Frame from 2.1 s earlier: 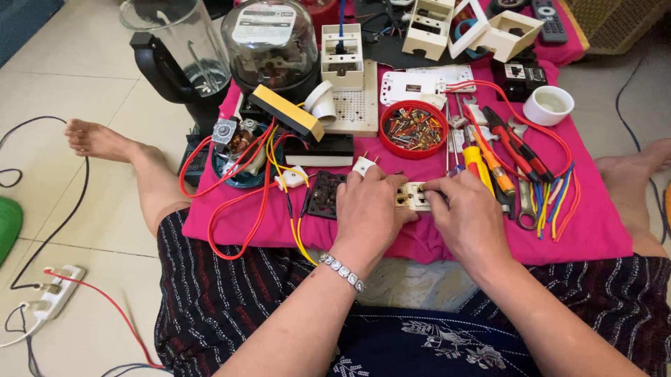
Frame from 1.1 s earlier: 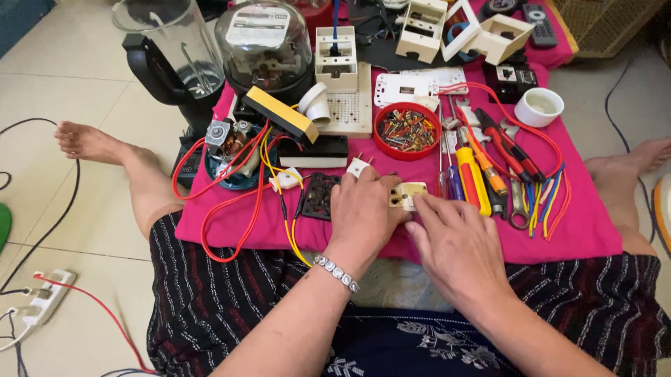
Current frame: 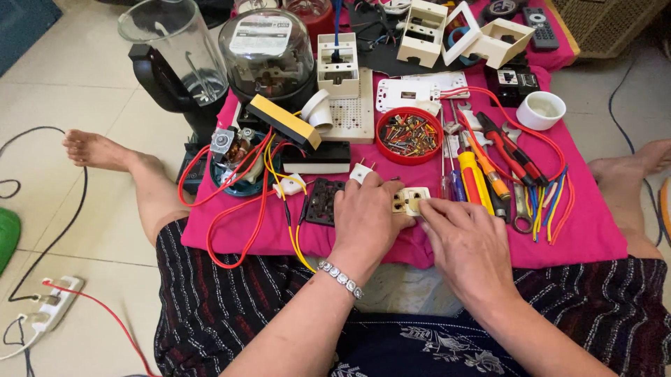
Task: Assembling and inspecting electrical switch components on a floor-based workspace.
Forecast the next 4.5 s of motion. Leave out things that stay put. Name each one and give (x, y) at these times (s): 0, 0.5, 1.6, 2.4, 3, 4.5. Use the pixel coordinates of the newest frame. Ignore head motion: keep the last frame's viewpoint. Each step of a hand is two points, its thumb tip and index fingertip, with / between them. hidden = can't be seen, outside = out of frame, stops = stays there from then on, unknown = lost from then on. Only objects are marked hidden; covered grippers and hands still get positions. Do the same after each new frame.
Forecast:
small piece of sandpaper: (415, 205) (410, 190) (419, 190) (422, 202) (424, 191) (425, 187)
left hand: (409, 224)/(401, 188) (407, 222)/(401, 188) (410, 226)/(403, 190) (407, 222)/(398, 189) (407, 219)/(399, 186) (422, 247)/(406, 184)
right hand: (425, 227)/(416, 208) (419, 208)/(414, 190) (429, 213)/(424, 194) (432, 228)/(429, 205) (429, 220)/(430, 193) (431, 200)/(431, 196)

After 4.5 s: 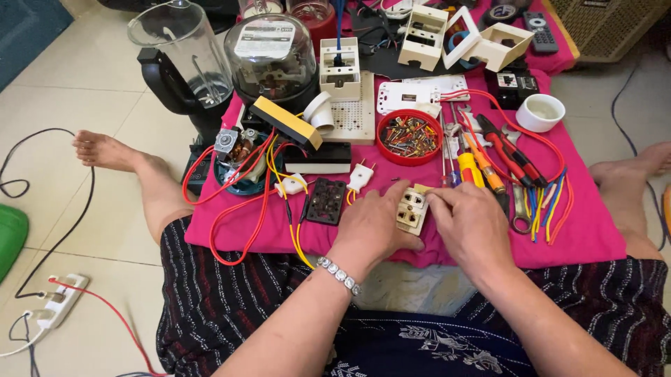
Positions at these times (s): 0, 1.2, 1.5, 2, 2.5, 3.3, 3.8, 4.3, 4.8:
small piece of sandpaper: (421, 188) (410, 195) (408, 190) (407, 189) (405, 186) (449, 179) (413, 182) (404, 184) (394, 197)
left hand: (420, 247)/(403, 186) (417, 240)/(386, 205) (417, 242)/(388, 207) (415, 236)/(385, 203) (418, 237)/(386, 204) (418, 240)/(386, 201) (421, 241)/(388, 193) (419, 235)/(393, 189) (397, 219)/(387, 194)
right hand: (428, 201)/(428, 197) (421, 218)/(411, 212) (417, 213)/(409, 208) (415, 212)/(406, 203) (414, 203)/(406, 193) (459, 190)/(450, 191) (430, 189)/(423, 186) (410, 206)/(402, 197) (401, 233)/(402, 202)

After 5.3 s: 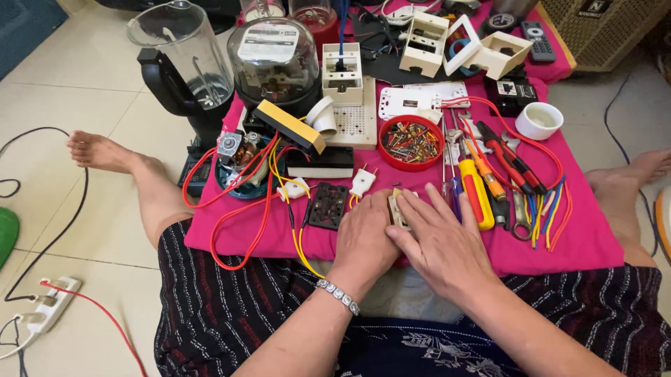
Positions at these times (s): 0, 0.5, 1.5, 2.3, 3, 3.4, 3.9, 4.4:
small piece of sandpaper: (395, 196) (399, 194) (394, 196) (395, 206) (395, 203) (407, 214) (405, 203) (412, 198)
left hand: (398, 227)/(391, 195) (399, 228)/(392, 196) (397, 214)/(387, 207) (398, 221)/(385, 202) (392, 214)/(383, 202) (402, 231)/(385, 205) stops
right hand: (389, 231)/(399, 199) (388, 234)/(402, 204) (381, 233)/(398, 197) (380, 242)/(398, 208) (385, 242)/(394, 208) (390, 249)/(408, 209) (398, 241)/(408, 208) (398, 238)/(413, 192)

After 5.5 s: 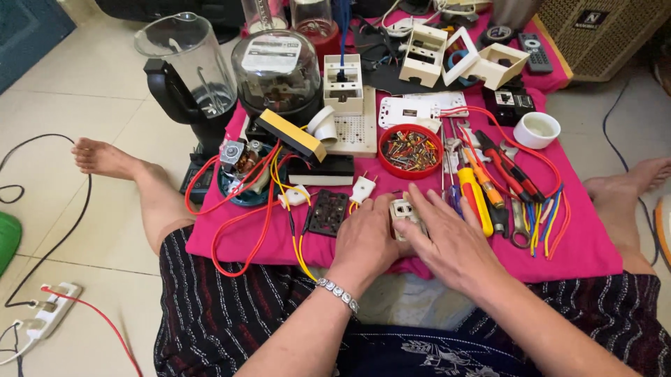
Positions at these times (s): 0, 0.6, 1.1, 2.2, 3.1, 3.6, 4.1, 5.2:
small piece of sandpaper: (412, 217) (415, 225) (409, 221) (397, 208) (403, 206) (399, 205) (411, 220) (416, 205)
left hand: (412, 243)/(396, 200) (400, 231)/(390, 198) (396, 226)/(393, 204) (391, 230)/(387, 198) (406, 240)/(384, 198) (403, 233)/(384, 195) (417, 242)/(388, 197) (409, 241)/(386, 192)
right hand: (400, 226)/(413, 188) (399, 236)/(419, 197) (390, 239)/(412, 194) (381, 237)/(405, 192) (385, 260)/(404, 205) (389, 250)/(407, 199) (414, 240)/(412, 208) (423, 215)/(420, 210)

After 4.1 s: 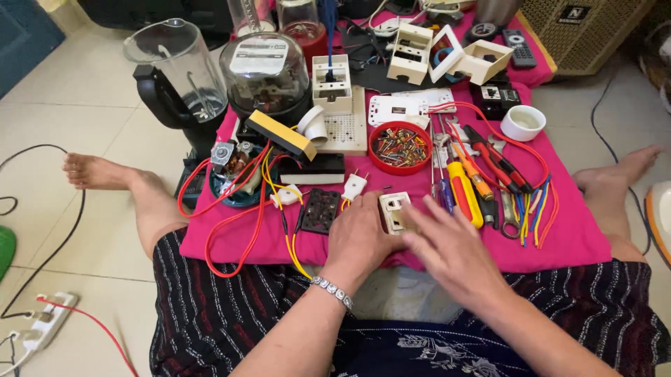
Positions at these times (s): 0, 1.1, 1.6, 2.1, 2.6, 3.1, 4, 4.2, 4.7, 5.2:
small piece of sandpaper: (403, 218) (407, 204) (401, 209) (393, 214) (398, 207) (406, 200) (405, 206) (406, 206) (404, 215) (398, 215)
left hand: (409, 240)/(380, 197) (401, 239)/(378, 192) (400, 237)/(376, 189) (391, 232)/(372, 186) (399, 237)/(374, 189) stops
right hand: (405, 237)/(403, 207) (415, 213)/(412, 209) (406, 235)/(399, 199) (405, 237)/(398, 223) (401, 221)/(411, 197) (411, 209)/(409, 202) (405, 216)/(405, 201) (404, 217)/(402, 190) (408, 225)/(402, 212) (405, 225)/(400, 219)

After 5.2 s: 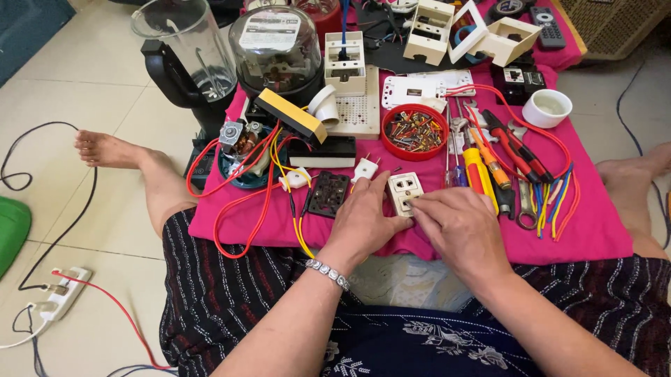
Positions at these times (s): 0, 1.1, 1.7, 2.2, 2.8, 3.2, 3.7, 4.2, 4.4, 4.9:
right hand: (416, 213)/(412, 207) (417, 209)/(415, 201) (418, 203)/(420, 200) (417, 207)/(420, 204) (419, 206)/(424, 205) (417, 198)/(421, 197) (419, 203)/(420, 202) stops

